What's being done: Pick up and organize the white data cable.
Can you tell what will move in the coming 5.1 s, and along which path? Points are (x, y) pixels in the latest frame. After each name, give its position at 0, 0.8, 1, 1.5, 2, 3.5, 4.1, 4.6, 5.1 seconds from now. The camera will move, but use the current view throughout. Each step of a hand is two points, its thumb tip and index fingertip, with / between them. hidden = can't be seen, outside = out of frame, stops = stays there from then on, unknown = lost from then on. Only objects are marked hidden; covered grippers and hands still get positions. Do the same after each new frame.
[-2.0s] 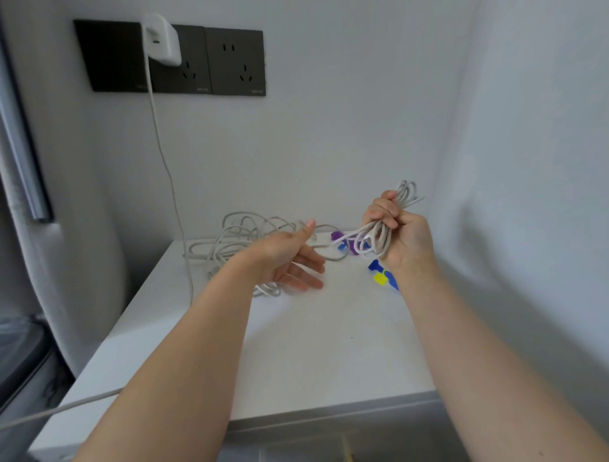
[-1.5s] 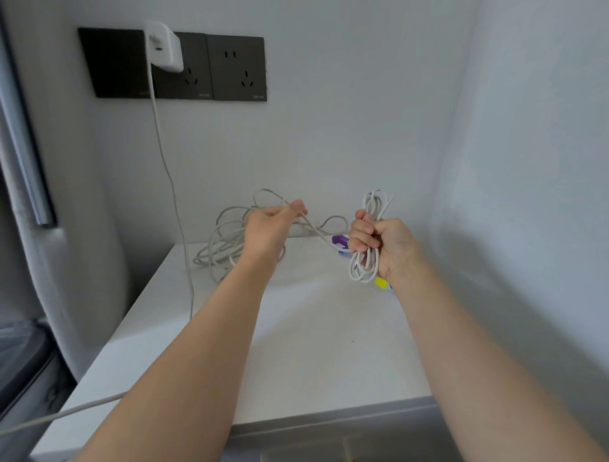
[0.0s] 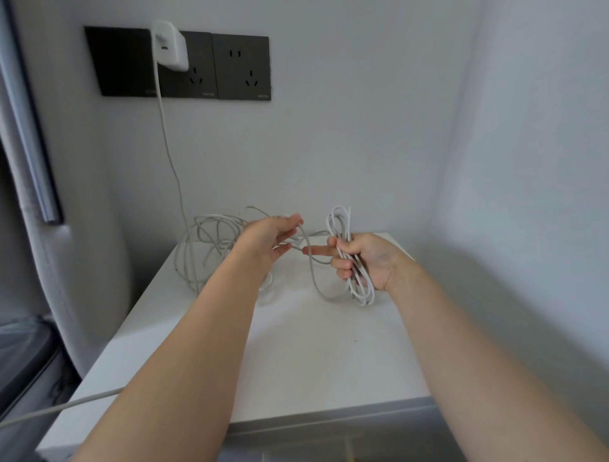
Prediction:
white data cable: (350, 259) (342, 261) (343, 261) (346, 265) (351, 265) (360, 248) (364, 245) (342, 246) (334, 243)
left hand: (299, 220)/(301, 219) (311, 218)/(313, 220) (310, 218)/(311, 217) (311, 218)/(324, 217) (318, 228)/(327, 207) (287, 230)/(294, 232) (286, 235)/(287, 242) (299, 257)/(301, 258) (271, 244)/(289, 239)
right hand: (333, 247)/(331, 245) (322, 245)/(317, 245) (321, 241)/(316, 242) (315, 246)/(313, 253) (321, 252)/(320, 254) (338, 217)/(342, 226) (342, 214)/(352, 219) (338, 228)/(331, 228) (331, 216)/(329, 219)

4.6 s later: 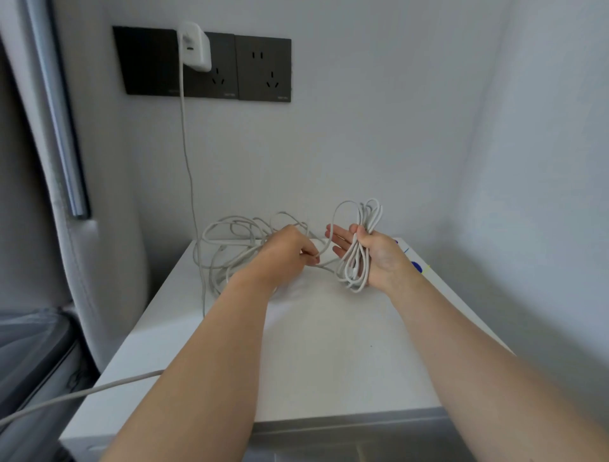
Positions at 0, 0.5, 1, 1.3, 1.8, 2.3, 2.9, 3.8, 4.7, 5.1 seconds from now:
white data cable: (357, 250) (349, 246) (368, 237) (381, 234) (377, 232) (371, 235) (379, 233) (385, 257) (375, 258) (363, 262)
left hand: (313, 258)/(315, 260) (285, 244)/(303, 240) (263, 239)/(281, 219) (259, 250)/(262, 229) (302, 234)/(305, 226) (325, 244)/(334, 256) (324, 217)/(329, 256) (268, 222)/(283, 225) (301, 223)/(321, 228) (312, 230)/(328, 234)
right hand: (353, 231)/(347, 231) (347, 219)/(346, 222) (367, 203)/(371, 202) (366, 196)/(376, 191) (383, 207)/(384, 207) (373, 215)/(367, 204) (380, 211)/(385, 208) (360, 243)/(362, 240) (354, 245)/(353, 245) (342, 252)/(341, 255)

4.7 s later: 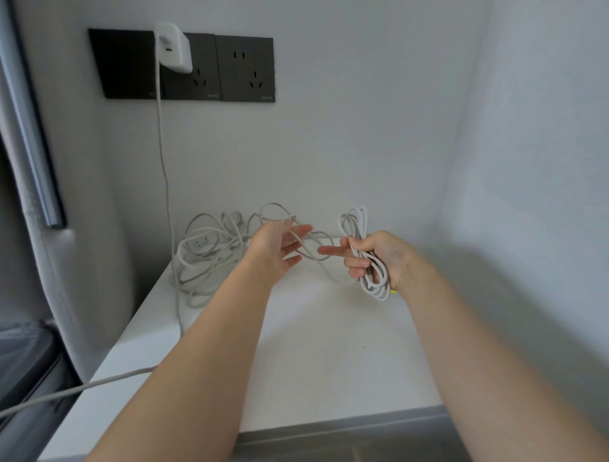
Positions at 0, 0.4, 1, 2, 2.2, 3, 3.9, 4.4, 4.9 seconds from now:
white data cable: (366, 257) (355, 261) (352, 262) (347, 260) (344, 261) (364, 252) (377, 237) (389, 233) (368, 238)
left hand: (290, 225)/(310, 229) (302, 231)/(318, 235) (273, 228)/(299, 230) (299, 226)/(312, 233) (296, 226)/(310, 233) (251, 219)/(264, 222) (268, 234)/(281, 223) (261, 235)/(247, 203) (287, 213)/(296, 217)
right hand: (345, 245)/(344, 244) (333, 253)/(332, 255) (330, 255)/(328, 254) (326, 251)/(324, 249) (322, 251)/(319, 249) (338, 242)/(337, 236) (367, 223)/(364, 215) (363, 214)/(356, 208) (351, 216)/(353, 217)

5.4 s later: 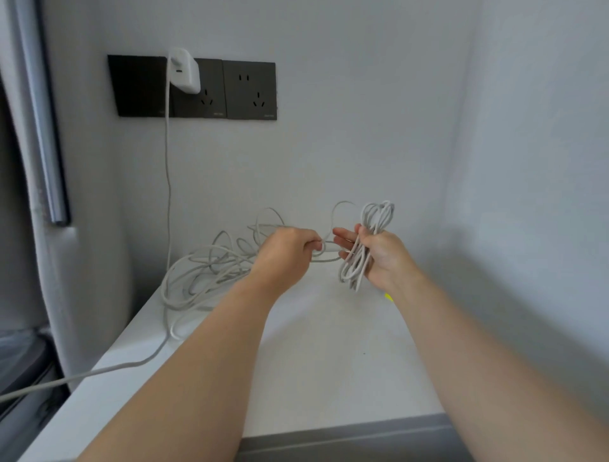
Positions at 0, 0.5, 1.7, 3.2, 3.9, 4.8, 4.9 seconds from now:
white data cable: (361, 248) (354, 250) (361, 250) (374, 248) (380, 243) (373, 257) (376, 258)
left hand: (310, 238)/(318, 249) (321, 253)/(316, 267) (350, 262)/(320, 279) (311, 271)/(300, 266) (342, 245)/(330, 286) (290, 230)/(320, 229) (288, 216)/(324, 225)
right hand: (357, 228)/(353, 229) (349, 230)/(346, 228) (357, 235)/(347, 225) (362, 213)/(362, 208) (376, 219)/(379, 214) (353, 237)/(349, 234) (354, 239)/(352, 236)

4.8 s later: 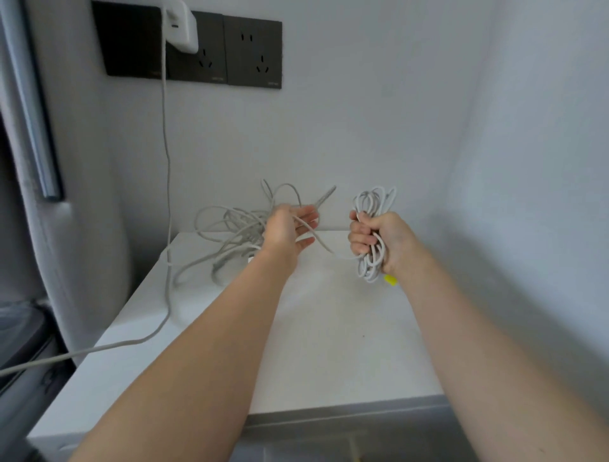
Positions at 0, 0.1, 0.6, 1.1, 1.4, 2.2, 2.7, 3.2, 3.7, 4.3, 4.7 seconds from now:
white data cable: (373, 240) (376, 241) (368, 252) (360, 250) (355, 253) (352, 253) (352, 256) (347, 255) (349, 258) (375, 237) (366, 243)
left hand: (292, 209)/(321, 209) (290, 195)/(326, 206) (256, 166)/(290, 165) (299, 198)/(322, 196) (306, 200)/(330, 199) (305, 200)/(328, 200) (307, 198)/(333, 204) (312, 200)/(337, 207) (306, 198)/(332, 207) (293, 176)/(306, 192) (315, 191)/(318, 221)
right hand: (354, 218)/(352, 216) (355, 220)/(354, 218) (346, 242)/(344, 245) (340, 236)/(335, 237) (332, 239)/(332, 238) (335, 240)/(328, 238) (330, 249)/(329, 244) (328, 253)/(320, 250) (323, 251)/(322, 253) (354, 207)/(359, 227) (338, 220)/(351, 230)

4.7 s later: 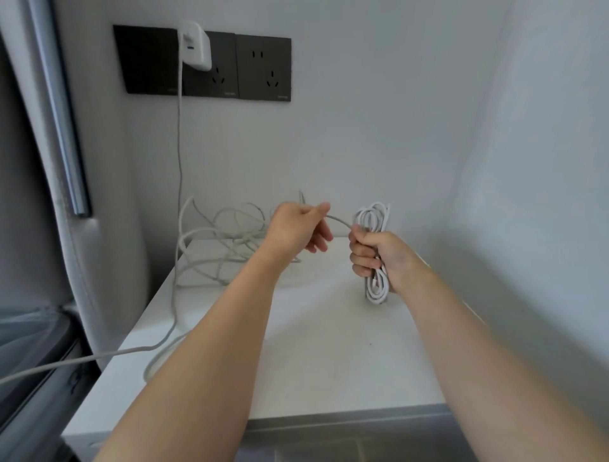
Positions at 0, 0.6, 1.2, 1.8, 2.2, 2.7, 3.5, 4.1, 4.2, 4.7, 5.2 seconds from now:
white data cable: (375, 253) (401, 242) (395, 243) (374, 244) (373, 242) (376, 242) (378, 240) (403, 242) (401, 237) (407, 228) (413, 234)
left hand: (325, 202)/(328, 232) (321, 225)/(301, 241) (318, 231)/(323, 244) (329, 239)/(333, 253) (333, 251)/(332, 262) (331, 251)/(334, 258) (327, 265)/(328, 260) (290, 242)/(301, 233) (309, 248)/(314, 230) (340, 219)/(339, 231) (327, 211)/(330, 229)
right hand: (348, 230)/(360, 240) (404, 197)/(396, 210) (392, 208)/(393, 216) (370, 213)/(369, 221) (370, 211)/(371, 220) (368, 219)/(365, 210) (376, 211)/(379, 219) (386, 197)/(383, 197) (394, 202)/(399, 205) (410, 199)/(418, 205) (414, 192)/(421, 202)

